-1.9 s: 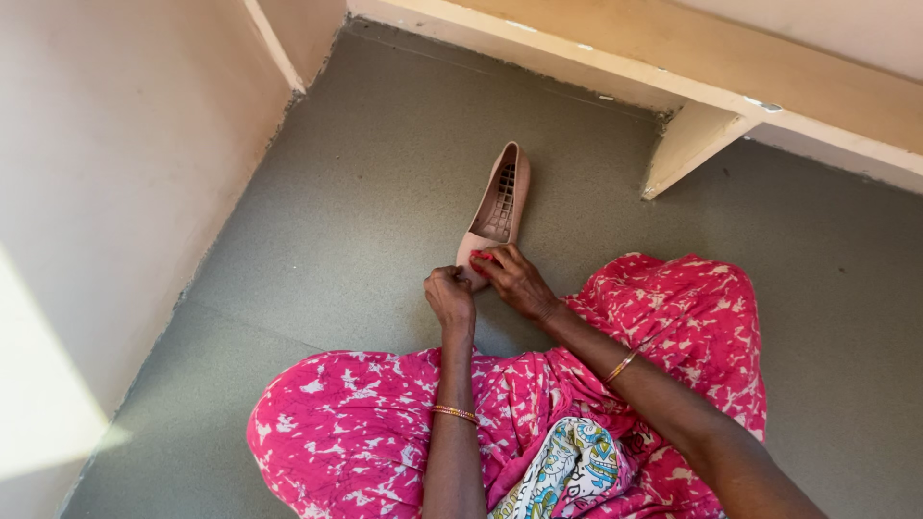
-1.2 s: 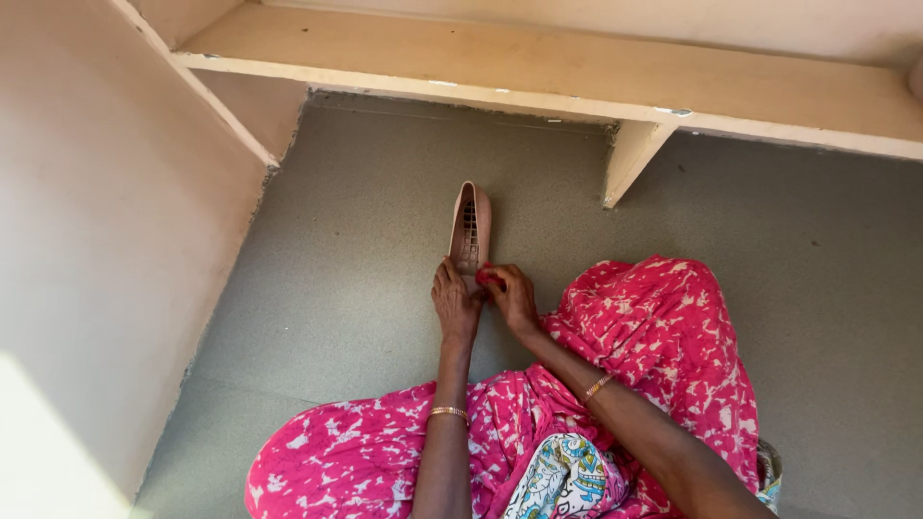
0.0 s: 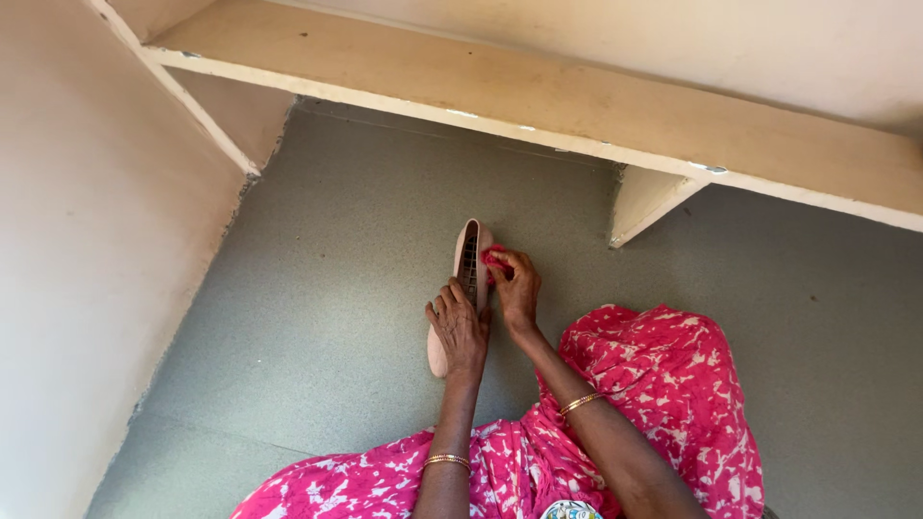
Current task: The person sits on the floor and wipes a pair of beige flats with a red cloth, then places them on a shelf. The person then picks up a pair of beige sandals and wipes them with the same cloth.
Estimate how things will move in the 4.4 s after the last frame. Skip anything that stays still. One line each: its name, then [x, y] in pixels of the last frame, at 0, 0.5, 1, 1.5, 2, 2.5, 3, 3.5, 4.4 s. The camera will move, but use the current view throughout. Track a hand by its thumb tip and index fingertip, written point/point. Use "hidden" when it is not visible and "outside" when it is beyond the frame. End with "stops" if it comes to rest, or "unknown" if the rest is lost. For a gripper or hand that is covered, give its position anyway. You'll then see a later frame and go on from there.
beige flat shoe: [461, 293] [453, 303] [444, 299] [440, 290] [450, 286] [459, 285] [459, 288] [464, 292] [444, 304]
red cloth: [495, 261] [496, 267] [520, 271] [479, 308] [470, 312] [473, 299] [483, 275] [476, 251] [417, 270]
left hand: [484, 313]/[450, 280] [472, 321]/[452, 283] [439, 315]/[451, 279] [476, 331]/[429, 307] [465, 327]/[433, 303] [473, 334]/[438, 303] [480, 339]/[443, 298] [489, 340]/[450, 301] [504, 338]/[460, 300]
right hand: [489, 275]/[492, 263] [494, 268]/[499, 255] [522, 273]/[518, 266] [481, 312]/[482, 303] [477, 316]/[477, 304] [482, 302]/[481, 290] [487, 275]/[490, 269] [478, 244]/[480, 236] [428, 265]/[413, 264]

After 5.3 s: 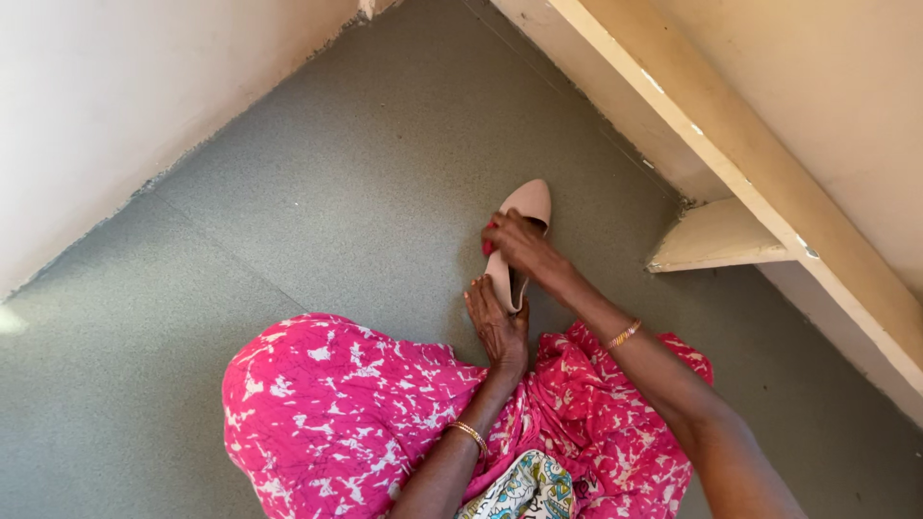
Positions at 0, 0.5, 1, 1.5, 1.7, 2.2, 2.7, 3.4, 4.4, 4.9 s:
beige flat shoe: [515, 247] [521, 236] [516, 226] [518, 230] [520, 227] [521, 229] [522, 226] [514, 228] stops
red cloth: [490, 239] [499, 254] [532, 255] [526, 261] [537, 259] [522, 299] [548, 248] [519, 181] stops
left hand: [522, 304]/[485, 276] [525, 287]/[480, 264] [521, 235]/[493, 215] [513, 227]/[502, 210] [526, 232]/[505, 208] [537, 230]/[503, 214] [545, 258]/[501, 225] [537, 238]/[509, 210] [543, 245]/[505, 213] [537, 237]/[508, 211]
right hand: [507, 249]/[485, 245] [508, 257]/[499, 249] [537, 252]/[536, 245] [525, 267]/[524, 258] [535, 264]/[537, 251] [525, 297]/[527, 285] [553, 253]/[555, 243] [525, 192]/[516, 180] [523, 200]/[516, 180] [517, 190]/[506, 187]

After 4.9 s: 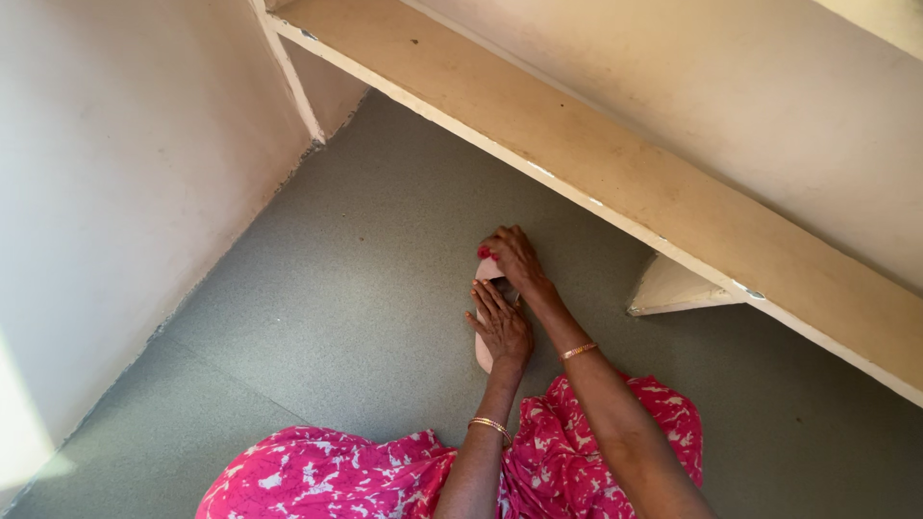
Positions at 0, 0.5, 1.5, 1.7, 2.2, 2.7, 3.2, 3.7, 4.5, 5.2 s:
red cloth: [487, 252] [499, 266] [502, 254] [513, 259] [514, 255] [521, 272] [546, 352] [593, 399] outside [609, 492]
left hand: [518, 304]/[485, 282] [517, 305]/[484, 283] [513, 301]/[482, 282] [512, 301]/[481, 282] [511, 302]/[480, 283] [523, 340]/[477, 295] [562, 366]/[536, 325] outside [574, 443]/[568, 420] [600, 479]/[596, 475]
right hand: [491, 258]/[479, 258] [517, 274]/[497, 260] [515, 258]/[501, 251] [525, 260]/[517, 253] [524, 254]/[517, 245] [528, 271]/[523, 260] [552, 368]/[551, 351] [515, 438]/[503, 431] [721, 485]/[723, 469] [607, 454]/[600, 436]

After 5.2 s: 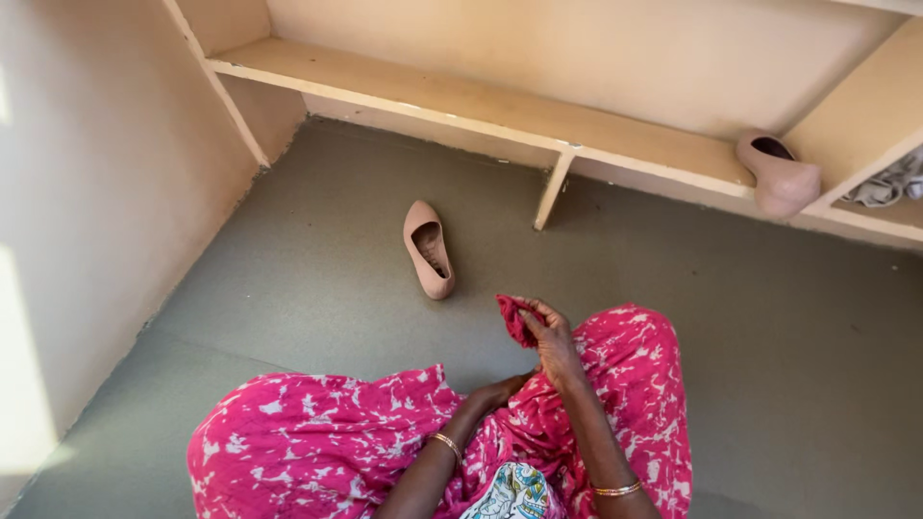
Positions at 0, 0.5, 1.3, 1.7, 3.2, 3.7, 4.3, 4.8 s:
beige flat shoe: [428, 249] [432, 242] [460, 255] [467, 259] [729, 162] [729, 140] [729, 137] [762, 132]
red cloth: [516, 319] [491, 288] [471, 294] [495, 294] [524, 289] stops
left hand: [551, 370]/[553, 377] [458, 282]/[439, 255] [459, 300]/[456, 288] [474, 307]/[467, 285] [735, 205]/[741, 181] [735, 176]/[742, 157] [731, 169]/[740, 146] outside
right hand: [524, 313]/[516, 303] [495, 274]/[492, 265] [472, 297]/[470, 291] [504, 292]/[503, 290] [714, 219]/[769, 180] [732, 202]/[763, 165] [777, 193]/[823, 153] outside

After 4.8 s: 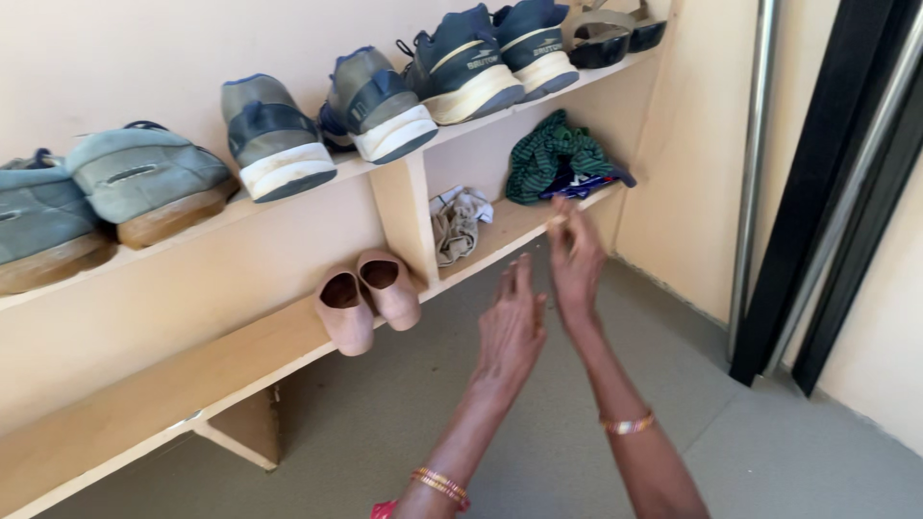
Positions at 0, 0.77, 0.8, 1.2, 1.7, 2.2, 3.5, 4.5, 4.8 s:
beige strappy sandal: [598, 40] [588, 45] [588, 45] [612, 46] [612, 285] [266, 517] outside stops
beige strappy sandal: [643, 27] [643, 27] [643, 27] hidden hidden hidden hidden [638, 41] [631, 47]
left hand: [530, 301]/[520, 259] [588, 222]/[567, 174] [583, 224]/[561, 178] [567, 237]/[538, 198] [577, 301]/[556, 264] [258, 498]/[226, 471] [490, 413]/[480, 371] [526, 408]/[521, 361] [480, 467]/[463, 441]
right hand: [553, 219]/[561, 197] [596, 73]/[606, 30] [592, 70]/[606, 35] [660, 14]/[658, 18] [604, 219]/[606, 215] [256, 475]/[258, 463] [527, 316]/[524, 305] [615, 34]/[609, 12] [657, 14]/[649, 15]

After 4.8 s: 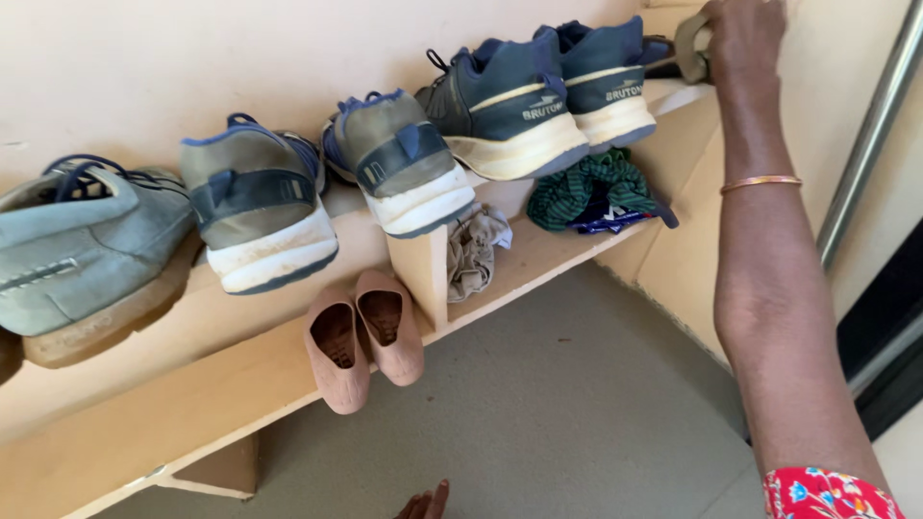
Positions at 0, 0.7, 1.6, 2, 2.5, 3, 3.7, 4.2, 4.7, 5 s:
beige strappy sandal: [685, 52] [728, 303] outside outside stops
left hand: outside/[446, 484] outside outside outside outside outside outside outside outside outside
right hand: [724, 13]/[713, 13] [697, 284]/[669, 261] outside outside outside outside outside outside outside outside

